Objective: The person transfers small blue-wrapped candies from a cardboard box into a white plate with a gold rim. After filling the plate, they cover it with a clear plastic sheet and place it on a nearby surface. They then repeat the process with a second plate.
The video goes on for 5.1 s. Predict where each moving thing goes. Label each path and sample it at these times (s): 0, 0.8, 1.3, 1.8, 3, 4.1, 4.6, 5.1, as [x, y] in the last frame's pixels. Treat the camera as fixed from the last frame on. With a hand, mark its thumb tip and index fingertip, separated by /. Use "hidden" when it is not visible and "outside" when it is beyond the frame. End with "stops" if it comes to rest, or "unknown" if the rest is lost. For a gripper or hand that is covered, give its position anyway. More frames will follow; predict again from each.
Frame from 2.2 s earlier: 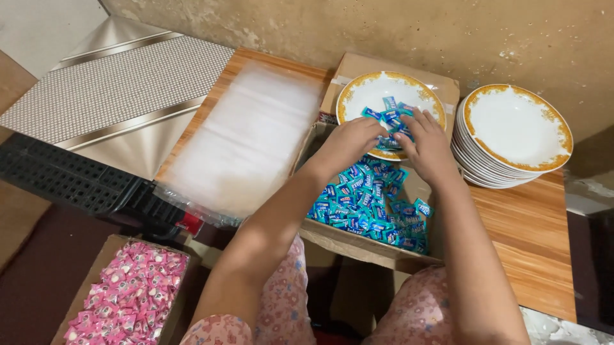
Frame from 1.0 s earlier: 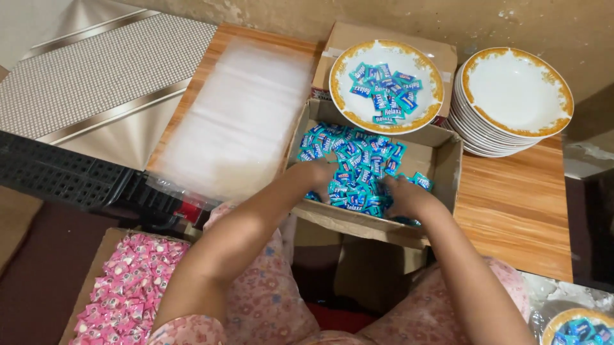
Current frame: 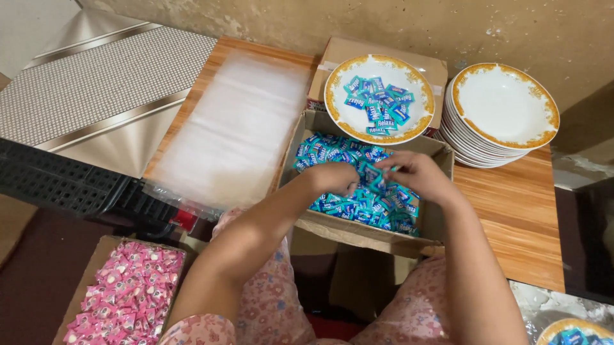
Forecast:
blue-wrapped candy: [388, 172] [385, 130] hidden hidden hidden hidden hidden hidden
blue-wrapped candy: hidden hidden hidden hidden [382, 200] [390, 127] hidden hidden
blue-wrapped candy: hidden hidden hidden hidden hidden [347, 180] [358, 126] [367, 122]
left hand: [344, 195]/[349, 195] [360, 181]/[363, 176] [357, 123]/[363, 116] [353, 122]/[363, 114] [336, 193]/[339, 195] [337, 188]/[350, 185] [356, 123]/[367, 105] [362, 122]/[370, 112]
right hand: [386, 180]/[376, 169] [380, 149]/[379, 137] [394, 146]/[395, 140] [400, 149]/[400, 144] [384, 204]/[376, 194] [382, 148]/[381, 137] [387, 144]/[388, 135] [393, 149]/[393, 138]

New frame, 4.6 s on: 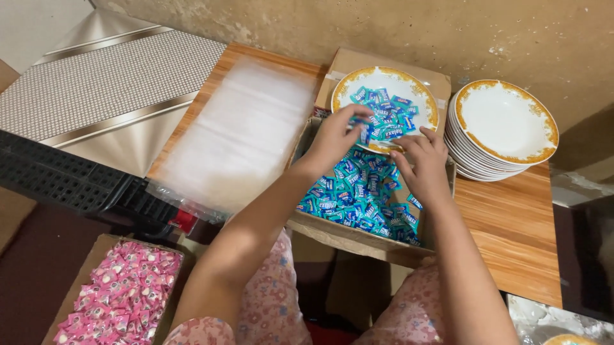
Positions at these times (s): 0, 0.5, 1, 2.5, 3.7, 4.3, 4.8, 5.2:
blue-wrapped candy: hidden hidden hidden [349, 172] [362, 127] hidden hidden hidden
blue-wrapped candy: hidden hidden hidden [382, 183] [389, 142] hidden hidden hidden
left hand: [363, 128]/[374, 111] [368, 128]/[376, 119] [383, 140]/[369, 119] [348, 182]/[361, 173] [357, 133]/[372, 118] [374, 146]/[374, 144] [379, 154]/[372, 134] [381, 141]/[380, 130]
right hand: [392, 151]/[393, 142] [397, 156]/[398, 145] [402, 158]/[404, 154] [386, 195]/[373, 177] [390, 154]/[386, 143] [379, 154]/[381, 145] [382, 148]/[381, 141] [383, 136]/[385, 134]

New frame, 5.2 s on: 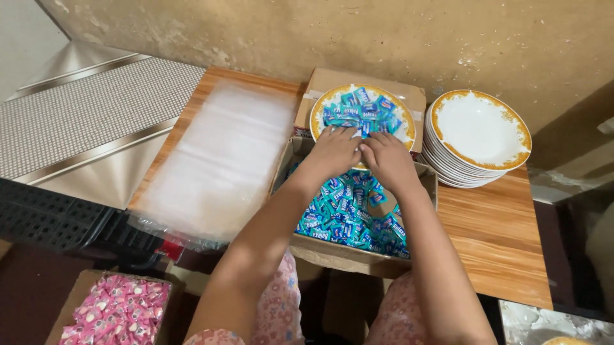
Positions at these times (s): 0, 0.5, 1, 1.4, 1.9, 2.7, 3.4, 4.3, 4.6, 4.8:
blue-wrapped candy: hidden hidden hidden hidden [329, 196] [342, 143] stops
left hand: [361, 151]/[360, 140] [351, 175]/[352, 174] [328, 234]/[330, 224] [329, 205]/[337, 204] [322, 204]/[331, 201] [340, 138]/[346, 133] [322, 180]/[329, 182] [328, 210]/[328, 204] [334, 208]/[337, 202] [336, 205]/[343, 198]
right hand: [362, 146]/[364, 144] [363, 198]/[362, 188] [353, 236]/[345, 216] [365, 205]/[359, 198] [354, 220]/[350, 213] [347, 217]/[343, 213] [351, 229]/[344, 205] [387, 157]/[384, 146] [391, 157]/[386, 142] [397, 161]/[386, 157]

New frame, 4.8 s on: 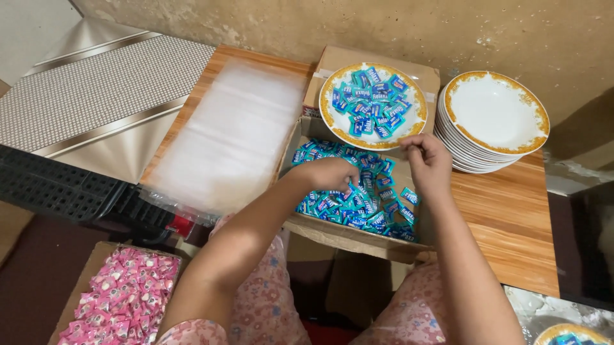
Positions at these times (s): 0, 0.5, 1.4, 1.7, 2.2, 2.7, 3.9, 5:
blue-wrapped candy: hidden [347, 175] [343, 113] [348, 120] hidden hidden hidden hidden
blue-wrapped candy: hidden hidden [374, 184] [375, 181] [389, 183] [391, 175] [385, 136] hidden
left hand: [345, 192]/[353, 186] [341, 187]/[350, 181] [344, 120]/[352, 110] [341, 121]/[354, 114] [340, 186]/[349, 176] [327, 200]/[330, 192] [343, 188]/[356, 188] [336, 212]/[344, 199]
right hand: [410, 149]/[400, 144] [378, 235]/[370, 217] [381, 190]/[374, 186] [383, 188]/[375, 180] [397, 187]/[393, 180] [397, 178]/[393, 169] [381, 148]/[380, 144] [362, 225]/[360, 202]

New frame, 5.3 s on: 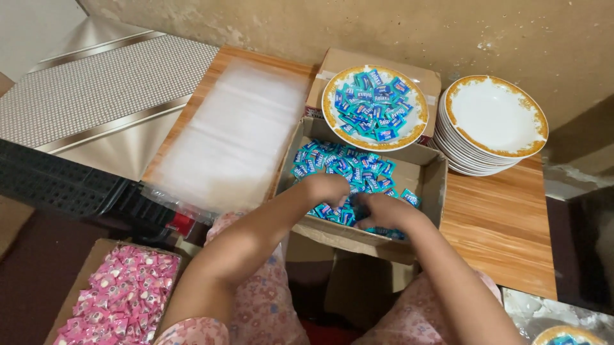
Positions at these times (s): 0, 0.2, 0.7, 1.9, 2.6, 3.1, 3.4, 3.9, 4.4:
blue-wrapped candy: hidden hidden [339, 188] [345, 123] hidden hidden hidden hidden hidden
blue-wrapped candy: hidden hidden [370, 197] [381, 172] [422, 130] [392, 137] [385, 137] hidden hidden
left hand: [335, 208]/[339, 205] [334, 201]/[338, 199] [334, 190]/[339, 184] [346, 127]/[349, 119] [315, 210]/[319, 190] [314, 213]/[312, 203] [311, 214]/[314, 203] [325, 193]/[325, 191] [342, 176]/[344, 173]
right hand: [357, 227]/[356, 207] [363, 228]/[356, 209] [378, 205]/[377, 199] [383, 179]/[376, 163] [427, 139]/[426, 127] [403, 142]/[397, 133] [391, 145]/[383, 140] [381, 153]/[378, 144] [358, 189]/[358, 167]

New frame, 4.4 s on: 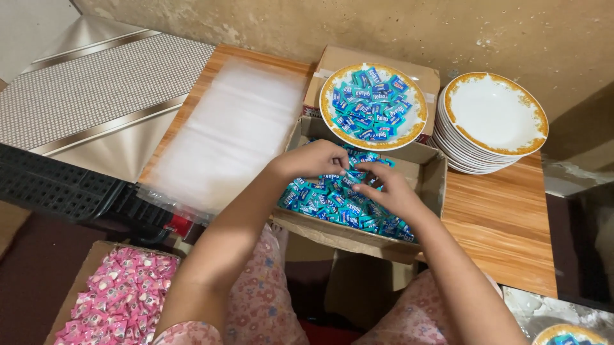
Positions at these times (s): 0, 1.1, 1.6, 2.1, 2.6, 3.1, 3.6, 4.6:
blue-wrapped candy: [345, 174] [360, 148] [350, 136] [344, 126] hidden hidden hidden hidden
blue-wrapped candy: hidden [395, 150] [400, 142] [402, 133] hidden hidden hidden hidden
left hand: [341, 174]/[343, 172] [355, 156]/[358, 155] [352, 135]/[358, 131] [343, 120]/[347, 114] [345, 122]/[357, 122] [365, 138]/[362, 131] [373, 145]/[371, 128] [324, 196]/[317, 175]
right hand: [357, 187]/[357, 165] [395, 155]/[395, 146] [404, 146]/[406, 127] [408, 139]/[405, 130] [380, 148]/[379, 135] [367, 142]/[370, 135] [375, 140]/[374, 131] [385, 213]/[392, 189]

